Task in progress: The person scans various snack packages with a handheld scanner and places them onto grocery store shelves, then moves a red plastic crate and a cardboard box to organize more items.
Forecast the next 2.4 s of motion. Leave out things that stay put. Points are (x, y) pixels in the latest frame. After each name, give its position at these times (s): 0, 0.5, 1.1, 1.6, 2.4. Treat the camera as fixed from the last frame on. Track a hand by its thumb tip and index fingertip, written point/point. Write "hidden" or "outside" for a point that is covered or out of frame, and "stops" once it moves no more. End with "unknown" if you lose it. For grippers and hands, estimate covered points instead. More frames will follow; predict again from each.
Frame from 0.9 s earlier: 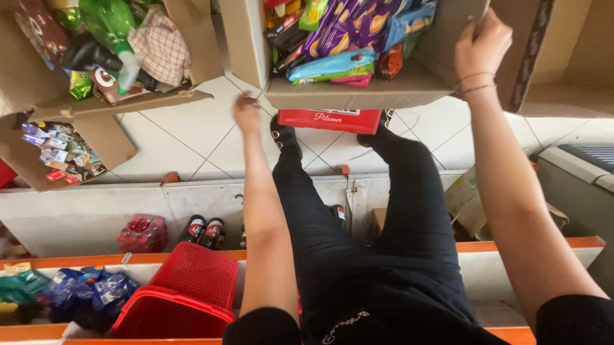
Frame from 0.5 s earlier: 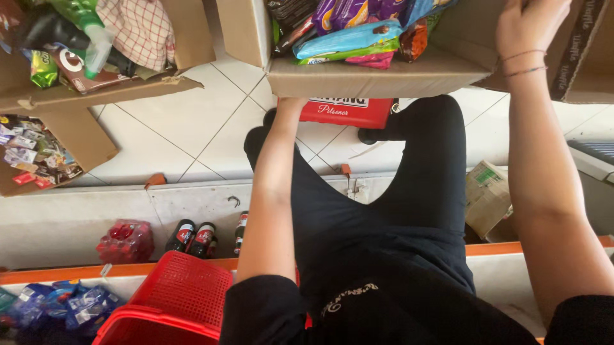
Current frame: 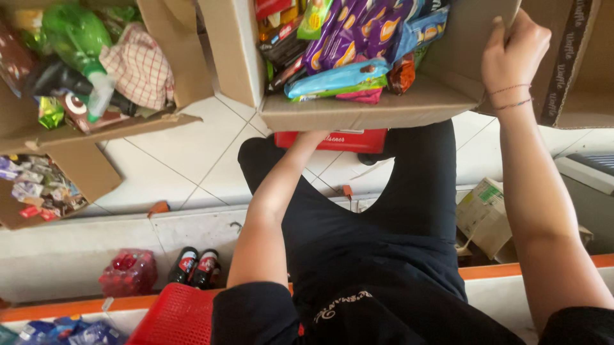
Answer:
cardboard box of colorful snack packs: (369, 56) (369, 60) (370, 56) (379, 67) (389, 93)
red Bintang plastic crate: (333, 139) (335, 137) (336, 161) (356, 178) (356, 178)
left hand: (343, 111)/(340, 98) (338, 112)/(337, 97) (342, 130)/(338, 123) (267, 74)/(232, 95) (249, 115)/(234, 129)
right hand: (503, 26)/(498, 27) (497, 22)/(504, 37) (498, 40)/(493, 45) (502, 75)/(502, 67) (527, 95)/(538, 76)

